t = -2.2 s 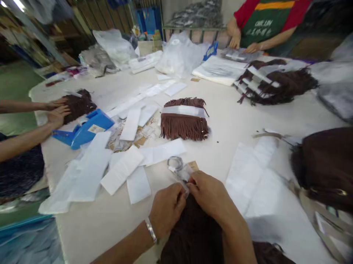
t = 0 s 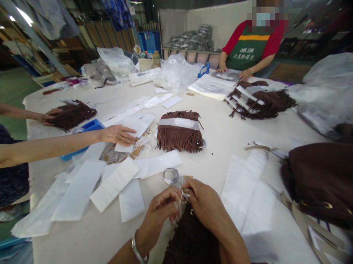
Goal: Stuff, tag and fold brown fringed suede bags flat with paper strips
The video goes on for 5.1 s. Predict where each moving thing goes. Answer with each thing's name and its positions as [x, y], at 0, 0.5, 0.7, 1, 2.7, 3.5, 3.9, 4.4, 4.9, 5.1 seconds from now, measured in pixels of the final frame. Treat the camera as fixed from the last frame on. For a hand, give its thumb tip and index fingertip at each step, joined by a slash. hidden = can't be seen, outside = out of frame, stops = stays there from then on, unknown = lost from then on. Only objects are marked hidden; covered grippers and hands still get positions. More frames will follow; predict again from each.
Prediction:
brown fringed suede bag: [192, 238] [194, 240] [192, 243] [193, 243] [198, 241] outside outside outside outside outside
hang tag with string: [186, 183] [187, 184] [184, 185] [184, 184] [148, 193] [142, 204] stops
left hand: [181, 204]/[181, 207] [180, 200]/[183, 189] [181, 201]/[179, 187] [184, 202]/[179, 185] [148, 189]/[146, 183] outside outside [208, 224]/[217, 227] [182, 263]/[184, 250] outside/[170, 263]
right hand: [190, 191]/[184, 193] [194, 186]/[196, 186] [189, 190]/[193, 183] [191, 189]/[193, 182] [193, 183]/[193, 187] outside outside outside outside outside

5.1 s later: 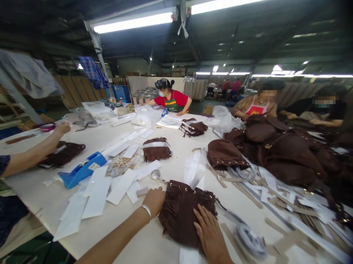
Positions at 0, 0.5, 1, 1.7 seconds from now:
brown fringed suede bag: [186, 211] [193, 201] [193, 204] [188, 195]
small wrapped strap coil: [156, 175] [156, 175] [162, 176] [176, 170]
left hand: [163, 196]/[164, 198] [182, 187]/[184, 182] [182, 187]/[183, 180] [179, 184]/[183, 179]
right hand: [196, 226]/[194, 210] [174, 166]/[170, 167] [160, 168]/[158, 169] [171, 170]/[170, 171]

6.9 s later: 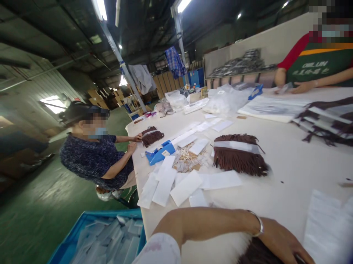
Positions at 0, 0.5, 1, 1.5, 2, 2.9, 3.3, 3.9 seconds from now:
brown fringed suede bag: [268, 255] outside outside outside outside outside stops

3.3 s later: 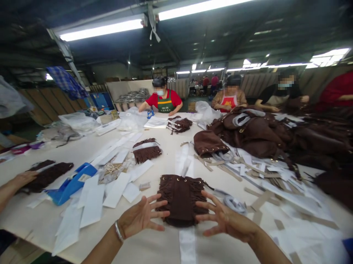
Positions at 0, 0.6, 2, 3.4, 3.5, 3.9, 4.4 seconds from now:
brown fringed suede bag: [182, 199] [182, 199] [182, 199] [184, 193] [185, 193] [184, 191] [184, 188]
large wrapped strap coil: [234, 204] [234, 204] [228, 176] [230, 177] [224, 168] [192, 157] [185, 164]
left hand: [146, 196]/[162, 196] [153, 196]/[168, 192] [179, 163]/[181, 164] [189, 175]/[190, 176] [189, 175]/[190, 177] [188, 175]/[190, 175] [186, 173]/[188, 174]
right hand: [222, 214]/[204, 192] [228, 213]/[208, 190] [232, 175]/[228, 174] [232, 177]/[238, 177] [227, 170]/[232, 166] [196, 160]/[195, 154] [191, 169]/[183, 168]

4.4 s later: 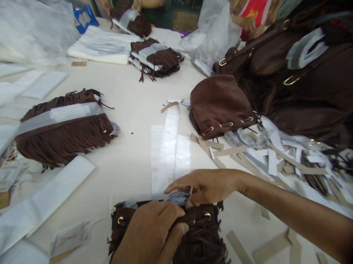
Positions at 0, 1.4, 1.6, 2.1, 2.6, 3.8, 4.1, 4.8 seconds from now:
brown fringed suede bag: [171, 238] [170, 243] outside outside outside outside outside outside
left hand: [181, 225]/[184, 223] [173, 200]/[176, 199] [132, 235]/[141, 210] outside outside outside outside outside
right hand: [194, 206]/[168, 193] [188, 222]/[172, 196] [198, 230]/[185, 205] outside/[184, 236] outside outside outside outside

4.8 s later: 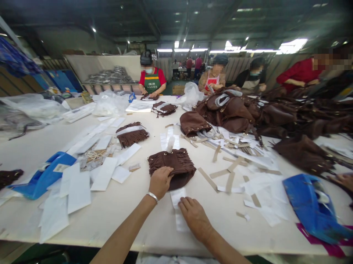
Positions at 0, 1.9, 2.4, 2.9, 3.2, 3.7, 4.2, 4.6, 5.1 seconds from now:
folded white paper pad: [104, 174] [98, 178] [182, 237] [177, 193] [177, 189] [177, 186] stops
left hand: [173, 173]/[175, 168] [104, 166]/[101, 165] [168, 199]/[169, 199] [161, 186]/[170, 177] [150, 186]/[165, 177] [167, 181]/[175, 173] [171, 187]/[181, 180] stops

